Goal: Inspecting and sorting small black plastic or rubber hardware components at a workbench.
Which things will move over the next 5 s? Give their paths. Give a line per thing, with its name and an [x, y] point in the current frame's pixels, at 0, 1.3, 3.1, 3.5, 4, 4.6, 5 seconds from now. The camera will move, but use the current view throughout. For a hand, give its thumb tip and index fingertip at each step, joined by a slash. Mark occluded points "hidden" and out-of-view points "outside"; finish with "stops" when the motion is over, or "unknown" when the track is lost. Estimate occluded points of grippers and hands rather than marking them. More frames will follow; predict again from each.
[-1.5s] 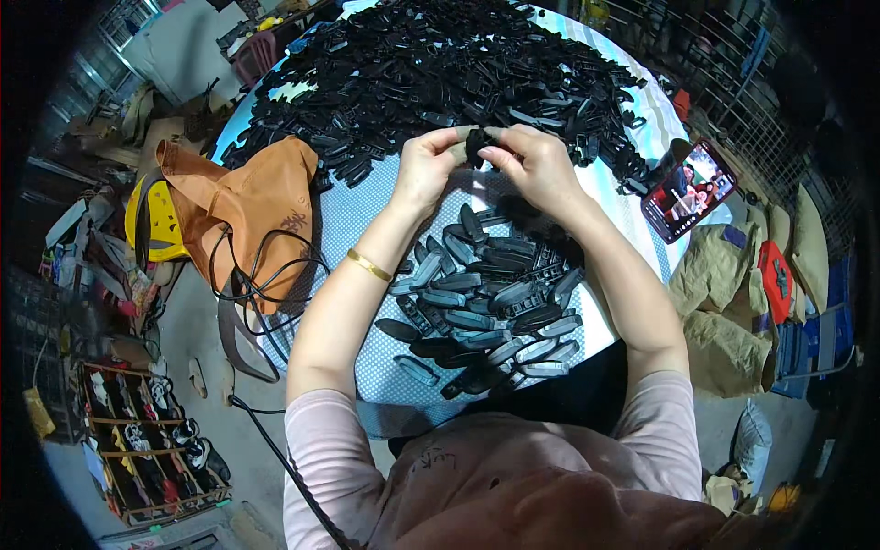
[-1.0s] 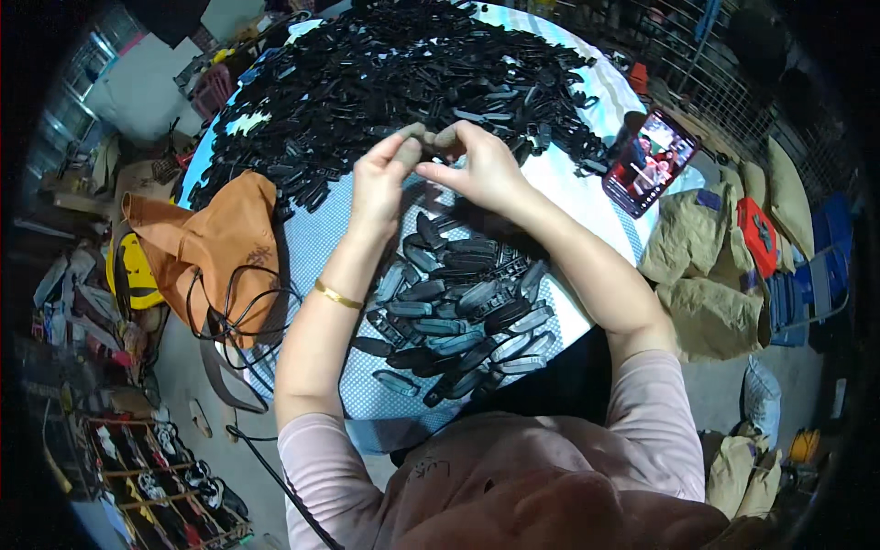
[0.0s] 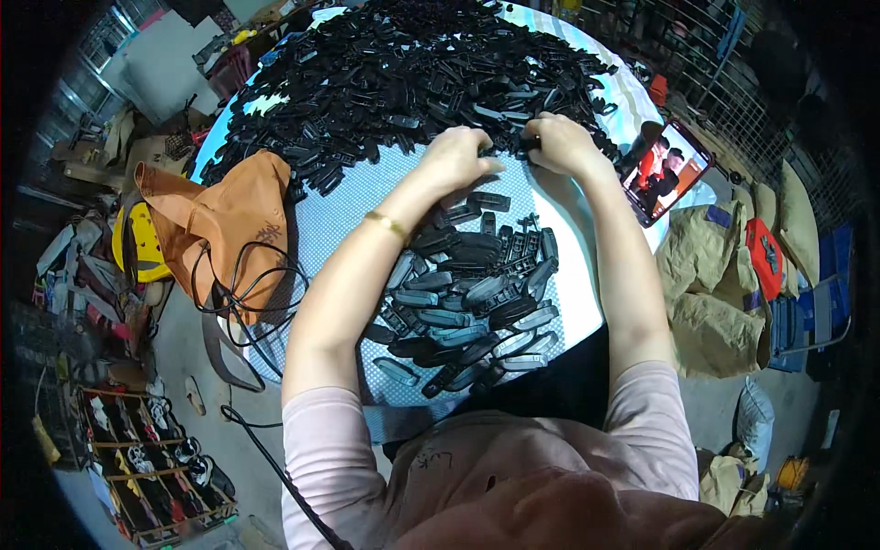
black plastic clip: [488, 150] [461, 154] [439, 129] [450, 142] [461, 157] [475, 175] [461, 176]
left hand: [499, 166]/[488, 150] [459, 165]/[461, 143] [445, 136]/[451, 106] [469, 172]/[470, 157] [473, 175]/[476, 157] [479, 199]/[492, 166] [470, 198]/[481, 168]
right hand: [537, 151]/[530, 139] [488, 124]/[481, 101] [440, 158]/[437, 147] [434, 211]/[423, 103] [523, 84]/[431, 87] [520, 179]/[526, 161] [505, 176]/[508, 157]

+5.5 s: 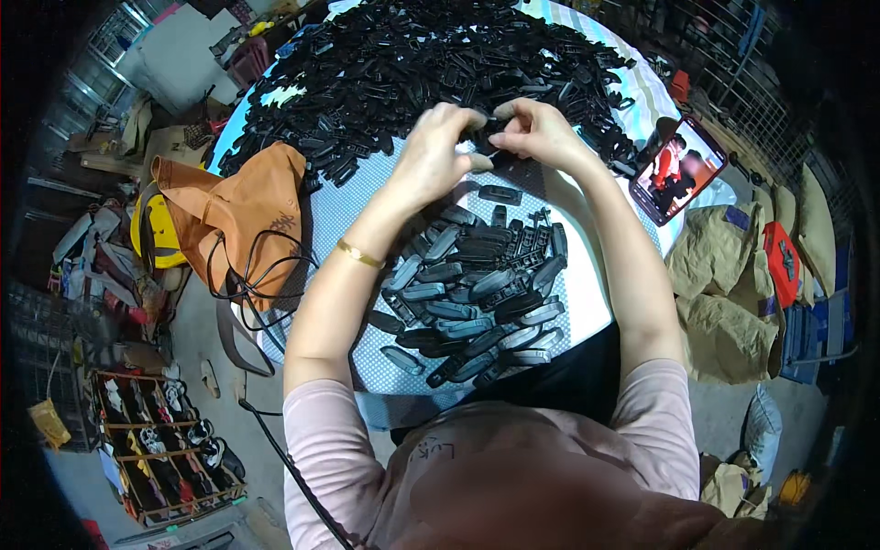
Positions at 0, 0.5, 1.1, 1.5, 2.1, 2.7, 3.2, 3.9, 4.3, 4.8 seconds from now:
black plastic clip: [474, 136] [468, 137] [453, 126] [461, 128] [469, 129] hidden hidden hidden hidden hidden
black plastic clip: hidden hidden hidden hidden hidden [511, 181] [465, 138] [458, 136] [447, 200] hidden
left hand: [479, 160]/[476, 123] [482, 150]/[477, 128] [453, 132]/[453, 117] [464, 135]/[463, 117] [451, 123]/[460, 108] [496, 172]/[475, 158] [457, 149]/[457, 128] [446, 135]/[457, 117] [441, 166]/[445, 155] [451, 151]/[442, 138]
right hand: [493, 138]/[495, 119] [512, 157]/[529, 138] [489, 115]/[481, 100] [477, 130]/[468, 130] [466, 144]/[472, 138] [526, 195]/[525, 189] [473, 135]/[467, 133] [452, 160]/[459, 152] [458, 207]/[456, 188] [517, 148]/[528, 135]

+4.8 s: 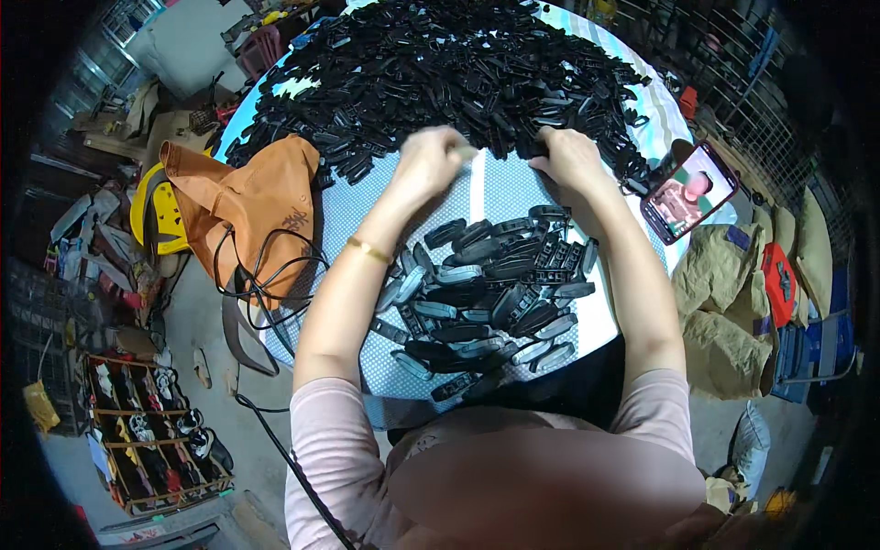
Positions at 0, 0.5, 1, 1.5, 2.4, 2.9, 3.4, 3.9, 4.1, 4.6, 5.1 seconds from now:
black plastic clip: hidden [456, 138] [488, 144] [497, 139] [488, 132] [471, 209] [484, 213] stops
black plastic clip: hidden hidden hidden hidden hidden hidden hidden [463, 145] [480, 145] [488, 135] [490, 134]
left hand: [471, 158]/[463, 144] [459, 154]/[458, 124] [475, 153]/[486, 132] [480, 150]/[487, 124] [473, 129]/[479, 112] [483, 195]/[493, 180] [438, 165]/[441, 152] [474, 162]/[473, 136] [483, 160]/[486, 134] [476, 138]/[462, 102] [475, 133]/[466, 95]
right hand: [535, 159]/[546, 146] [501, 140]/[499, 118] [500, 135]/[507, 112] [518, 118]/[511, 115] [490, 151]/[498, 142] [544, 143]/[568, 143] [571, 160]/[571, 138] [530, 147]/[530, 129] [520, 116]/[518, 104] [491, 151]/[498, 130] [490, 148]/[497, 129]

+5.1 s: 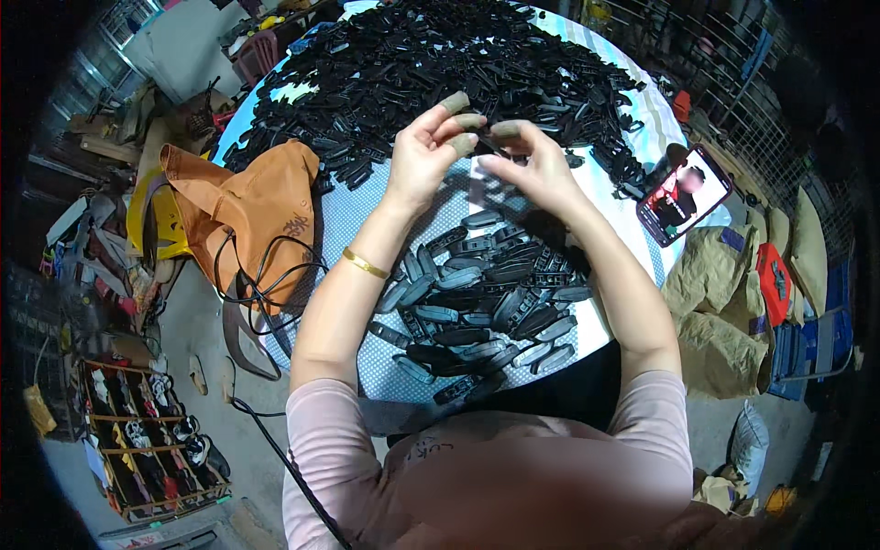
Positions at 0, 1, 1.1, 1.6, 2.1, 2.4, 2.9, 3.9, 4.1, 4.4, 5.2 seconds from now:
black plastic clip: hidden hidden hidden [481, 163] [489, 145] [489, 145] [491, 144] [466, 195] [475, 202] [487, 213] [487, 213]
black plastic clip: hidden hidden hidden hidden hidden hidden hidden hidden hidden [505, 141] [481, 147]
left hand: [473, 139]/[464, 101] [500, 217]/[499, 202] [508, 196]/[503, 178] [471, 146]/[478, 139] [482, 156]/[475, 119] [474, 147]/[473, 121] [478, 150]/[477, 122] [482, 180]/[489, 166] [507, 203]/[513, 191] [488, 159]/[503, 145] [472, 149]/[478, 135]
right hand: [487, 154]/[494, 135] [568, 170]/[568, 152] [549, 168]/[548, 149] [530, 194]/[523, 171] [500, 137]/[495, 144] [498, 136]/[494, 148] [496, 140]/[497, 146] [518, 152]/[518, 148] [554, 141]/[550, 134] [547, 152]/[544, 139] [498, 142]/[499, 108]

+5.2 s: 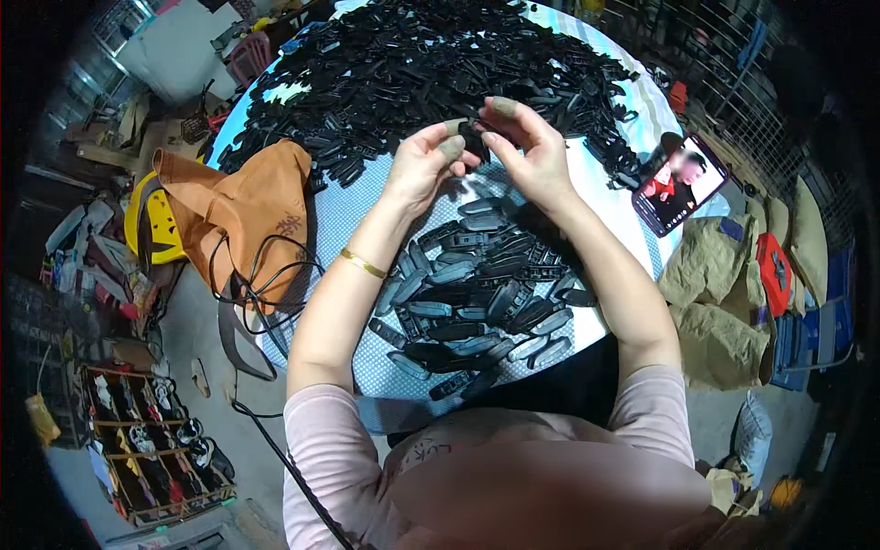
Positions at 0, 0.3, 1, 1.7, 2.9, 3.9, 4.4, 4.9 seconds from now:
black plastic clip: [472, 140] [469, 141] [471, 141] [482, 201] [461, 206] hidden hidden hidden
black plastic clip: hidden hidden hidden hidden [473, 143] [466, 143] [464, 149] [492, 203]
left hand: [463, 143]/[469, 129] [462, 140]/[470, 126] [456, 138]/[466, 124] [472, 206]/[478, 190] [463, 156]/[468, 140] [452, 138]/[459, 126] [452, 146]/[461, 132] [487, 221]/[494, 194]
right hand: [488, 134]/[488, 101] [480, 144]/[481, 117] [467, 168]/[474, 155] [479, 161]/[486, 157] [486, 139]/[477, 119] [469, 154]/[475, 129] [458, 177]/[460, 168] [515, 147]/[528, 137]

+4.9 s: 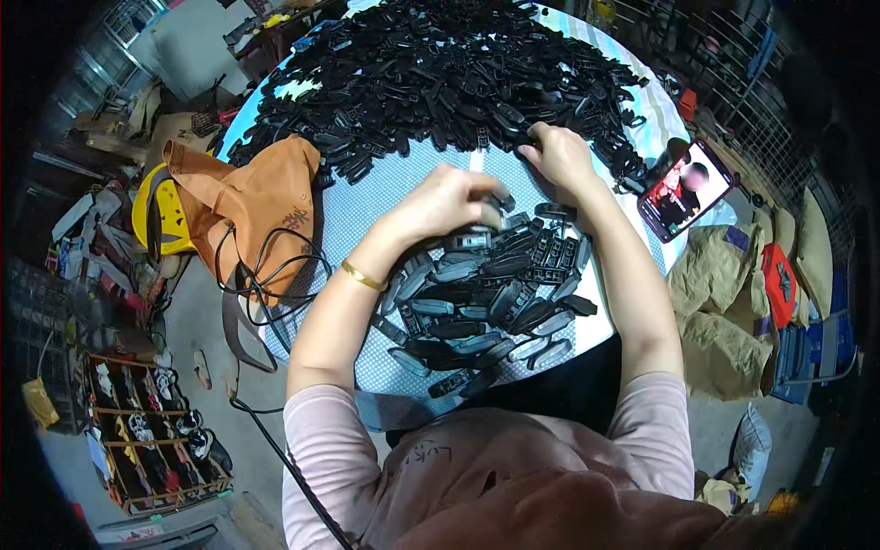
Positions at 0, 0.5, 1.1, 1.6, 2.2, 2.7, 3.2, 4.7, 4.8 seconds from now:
black plastic clip: hidden [483, 133] [460, 133] [468, 136] [471, 133] [477, 144] [469, 202] stops
left hand: [492, 221]/[500, 194] [466, 150]/[478, 133] [450, 140]/[455, 125] [460, 145]/[461, 123] [456, 140]/[458, 117] [465, 145]/[476, 125] [463, 193]/[469, 190] [473, 131]/[476, 114] [471, 128]/[477, 114]
right hand: [522, 149]/[535, 139] [502, 146]/[496, 118] [472, 144]/[467, 125] [480, 154]/[481, 135] [482, 150]/[483, 129] [473, 170]/[474, 155] [461, 173]/[458, 160] [481, 148]/[487, 129] [478, 146]/[490, 129]

